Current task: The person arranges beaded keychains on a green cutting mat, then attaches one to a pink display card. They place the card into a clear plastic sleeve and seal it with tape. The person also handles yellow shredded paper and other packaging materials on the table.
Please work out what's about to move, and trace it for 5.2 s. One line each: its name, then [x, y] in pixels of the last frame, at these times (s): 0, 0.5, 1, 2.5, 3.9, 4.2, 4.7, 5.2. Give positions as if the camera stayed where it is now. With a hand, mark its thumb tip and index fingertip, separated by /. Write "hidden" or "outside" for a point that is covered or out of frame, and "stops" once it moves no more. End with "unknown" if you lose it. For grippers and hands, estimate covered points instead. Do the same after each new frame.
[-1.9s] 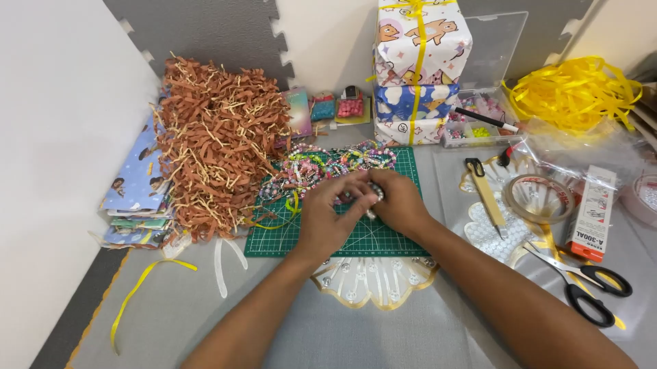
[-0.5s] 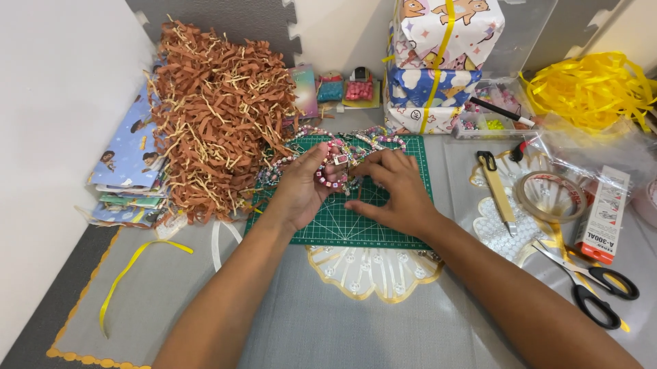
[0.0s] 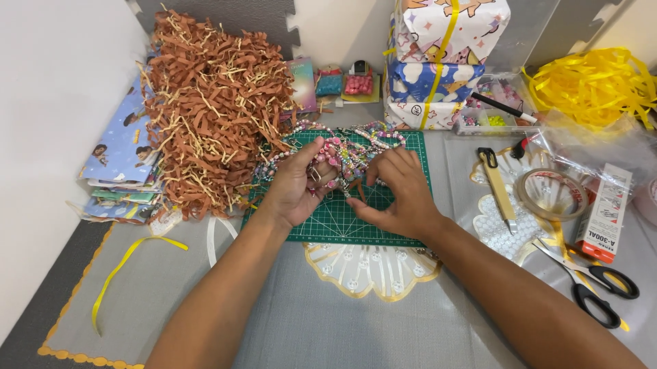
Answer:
pink beaded keychain: [323, 164] [319, 152] [300, 133] hidden [310, 126] [310, 126] [311, 126] hidden
green and orange beaded keychain: [349, 169] [345, 172] [374, 155] [401, 199] [423, 140] [429, 132] [407, 144] [394, 170]
left hand: [321, 139]/[325, 163] [311, 128]/[327, 144] [299, 137]/[304, 133] [357, 150]/[366, 154] [341, 162]/[342, 156] [367, 173]/[358, 156] [309, 130]/[303, 125] [330, 145]/[337, 145]
right hand: [349, 200]/[367, 186] [358, 175]/[360, 174] [412, 130]/[399, 137] [385, 166]/[382, 172] [467, 82]/[473, 91] [465, 83]/[479, 89] [449, 90]/[458, 96] [408, 128]/[409, 133]

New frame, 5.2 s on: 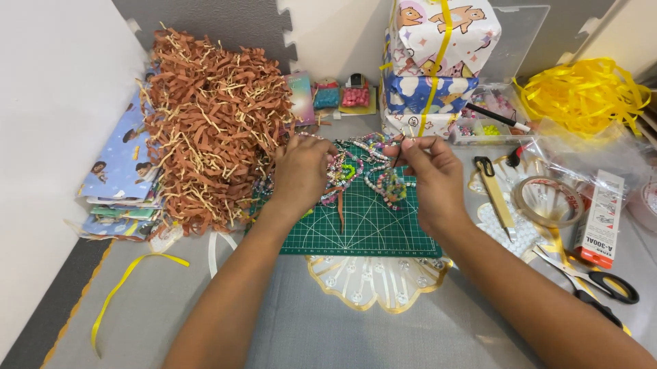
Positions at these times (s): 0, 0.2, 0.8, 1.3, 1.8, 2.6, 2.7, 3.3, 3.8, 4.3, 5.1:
pink beaded keychain: hidden hidden hidden [351, 119] [291, 122] [315, 138] [316, 143] [330, 141] [352, 139] [354, 140] [378, 149]
green and orange beaded keychain: [393, 182] [382, 188] [381, 187] [371, 183] hidden hidden hidden hidden hidden hidden hidden
left hand: [329, 158]/[335, 158] [333, 141]/[334, 138] [339, 142]/[337, 143] [341, 97]/[347, 105] [278, 86]/[292, 96] [306, 120]/[317, 122] [311, 125]/[323, 128] [323, 128]/[327, 120] [281, 178]/[266, 157] [282, 159]/[282, 158] [258, 158]/[252, 154]
right hand: [406, 141]/[407, 146] [390, 161]/[390, 165] [394, 161]/[391, 166] [367, 149]/[365, 151] [331, 144]/[328, 131] [323, 148]/[323, 136] [319, 147]/[318, 133] [336, 129]/[333, 146] [350, 114]/[347, 129] [350, 114]/[348, 127] [329, 164]/[331, 164]

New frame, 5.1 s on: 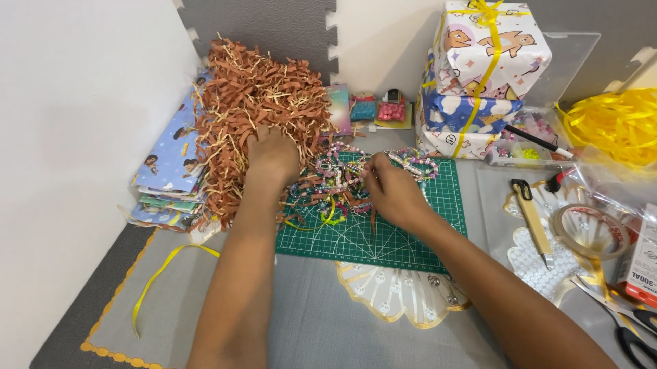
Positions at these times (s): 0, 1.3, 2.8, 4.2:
multicolored beaded keychain with metal clasp: hidden [363, 165] [369, 171] [351, 150]
left hand: [294, 163]/[288, 159] [327, 140]/[328, 140] [375, 184]/[367, 165] [353, 162]/[358, 155]
right hand: [364, 174]/[366, 175] [358, 187]/[362, 184] [397, 160]/[396, 159] [361, 176]/[369, 168]

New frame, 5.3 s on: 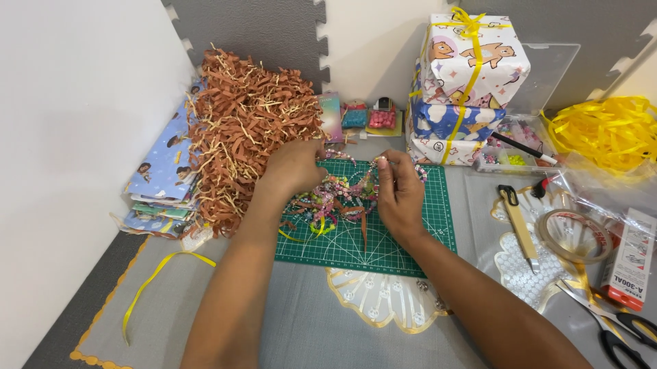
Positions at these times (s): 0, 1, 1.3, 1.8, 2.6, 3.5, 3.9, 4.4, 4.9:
multicolored beaded keychain with metal clasp: [334, 184] [352, 165] [352, 169] [357, 176] [352, 164] [367, 169] [363, 170] [365, 168] [360, 170]
left hand: [324, 172]/[323, 159] [346, 154]/[355, 154] [348, 159]/[357, 157] [345, 168]/[354, 158] [348, 145]/[353, 142] [362, 144]/[368, 136] [353, 142]/[360, 139] [358, 151]/[361, 161] [350, 146]/[355, 152]
right hand: [386, 163]/[378, 161] [352, 179]/[363, 173] [358, 174]/[366, 171] [375, 166]/[368, 167] [370, 173]/[362, 167] [368, 142]/[361, 146] [370, 153]/[368, 156] [371, 163]/[371, 167] [363, 169]/[368, 154]

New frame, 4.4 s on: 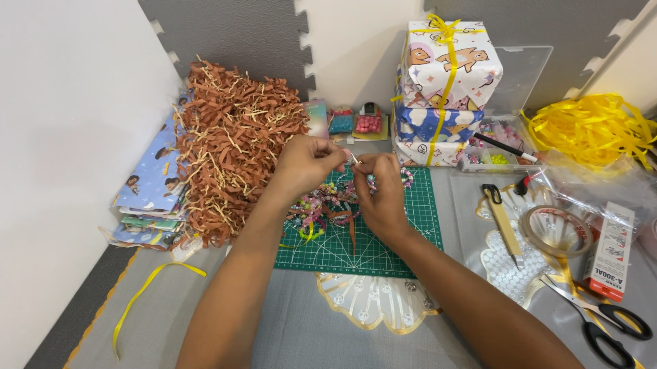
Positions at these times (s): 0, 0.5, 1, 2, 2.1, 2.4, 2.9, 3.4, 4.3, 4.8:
multicolored beaded keychain with metal clasp: [352, 172] [347, 174] [346, 179] [322, 196] [320, 197] [318, 199] [315, 199] [333, 193] [342, 185] [378, 190]
left hand: [344, 156]/[347, 166] [337, 151]/[341, 157] [334, 157]/[339, 167] [305, 114]/[304, 116] [294, 107]/[291, 108] [302, 106]/[298, 111] [306, 113]/[306, 122] [277, 108]/[274, 121] [189, 108]/[190, 120] [330, 146]/[326, 147]
right hand: [357, 167]/[358, 171] [350, 173]/[354, 158] [344, 180]/[350, 167] [327, 207]/[321, 195] [328, 208]/[319, 190] [327, 206]/[317, 196] [321, 208]/[314, 196] [335, 196]/[325, 178] [342, 185]/[335, 165] [380, 173]/[373, 170]

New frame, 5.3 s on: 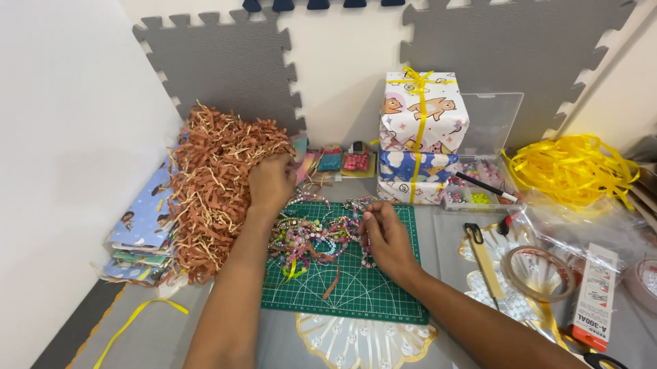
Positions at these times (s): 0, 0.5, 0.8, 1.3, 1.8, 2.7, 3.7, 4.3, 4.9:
pink keychain display card: [303, 164] [301, 167] [297, 166] [293, 162] [296, 165] [331, 152] [347, 217] [350, 234] [343, 233]
left hand: [291, 173]/[292, 169] [301, 182]/[293, 175] [291, 180]/[287, 170] [287, 175]/[283, 162] [289, 173]/[285, 173] [320, 150]/[325, 156] [339, 207]/[342, 200] [352, 210]/[357, 211] [347, 211]/[349, 216]
right hand: [369, 215]/[365, 212] [367, 217]/[362, 214] [366, 218]/[362, 215] [366, 219]/[362, 216] [372, 215]/[368, 211] [375, 215]/[373, 209] [383, 212]/[378, 205] [366, 219]/[364, 210] [352, 229]/[355, 213]

